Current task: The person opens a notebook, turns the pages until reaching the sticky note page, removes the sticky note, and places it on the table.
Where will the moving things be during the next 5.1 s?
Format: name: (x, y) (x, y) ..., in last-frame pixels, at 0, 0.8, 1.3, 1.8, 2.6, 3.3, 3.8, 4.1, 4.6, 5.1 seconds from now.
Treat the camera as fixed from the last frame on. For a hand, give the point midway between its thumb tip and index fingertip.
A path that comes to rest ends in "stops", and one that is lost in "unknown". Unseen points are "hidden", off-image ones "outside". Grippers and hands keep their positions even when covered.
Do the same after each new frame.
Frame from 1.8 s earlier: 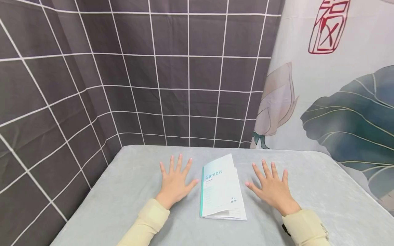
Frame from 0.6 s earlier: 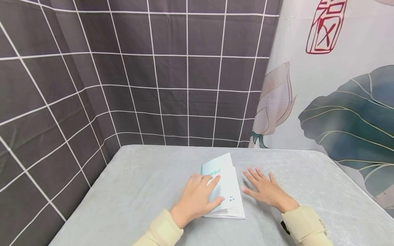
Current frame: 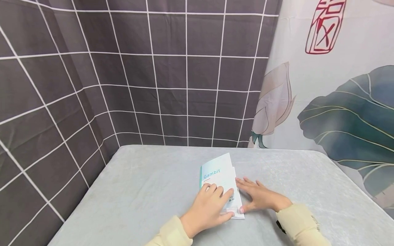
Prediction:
white and teal notebook: (220, 188) (220, 188) (219, 190) (217, 190) (209, 189) (203, 189) stops
left hand: (235, 204) (237, 201) (223, 189) (212, 186) (188, 189) (180, 196) (185, 197) (186, 199) (188, 200) (191, 197)

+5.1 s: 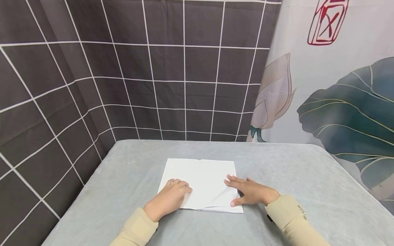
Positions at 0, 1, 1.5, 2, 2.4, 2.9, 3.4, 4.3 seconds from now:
left hand: (190, 193) (215, 202) (216, 204) (214, 201) (216, 201) (214, 198) (212, 193) (195, 169)

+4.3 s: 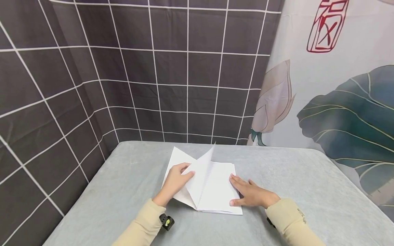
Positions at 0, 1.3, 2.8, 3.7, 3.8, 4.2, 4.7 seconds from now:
left hand: (196, 170) (172, 167) (165, 178) (165, 178) (165, 178) (166, 177) (166, 168)

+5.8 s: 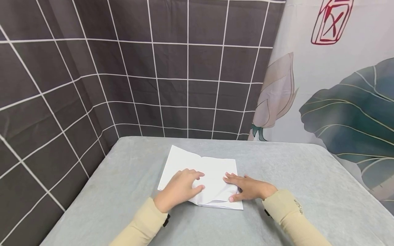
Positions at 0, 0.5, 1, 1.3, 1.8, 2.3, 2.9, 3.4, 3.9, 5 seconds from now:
left hand: (206, 182) (219, 196) (219, 196) (220, 195) (218, 195) (216, 193) (209, 190) (204, 171) (191, 164) (174, 160)

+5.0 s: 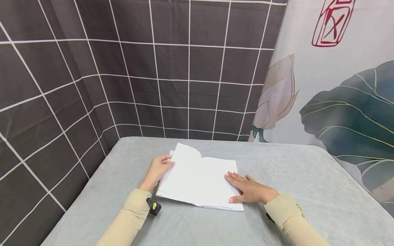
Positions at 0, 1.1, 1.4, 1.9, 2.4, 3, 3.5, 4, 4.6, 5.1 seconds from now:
left hand: (175, 160) (168, 172) (167, 174) (167, 174) (167, 174) (168, 174) (166, 167) (196, 172) (226, 195) (229, 202)

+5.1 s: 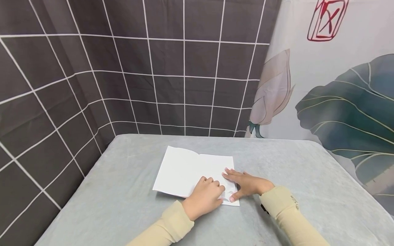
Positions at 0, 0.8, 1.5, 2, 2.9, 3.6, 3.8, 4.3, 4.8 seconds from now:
left hand: (225, 197) (223, 200) (222, 198) (218, 195) (207, 181) (195, 167) (191, 166) (183, 162) (177, 162)
right hand: (229, 188) (229, 188) (229, 187) (231, 181) (232, 179) (231, 182) (231, 183) unknown

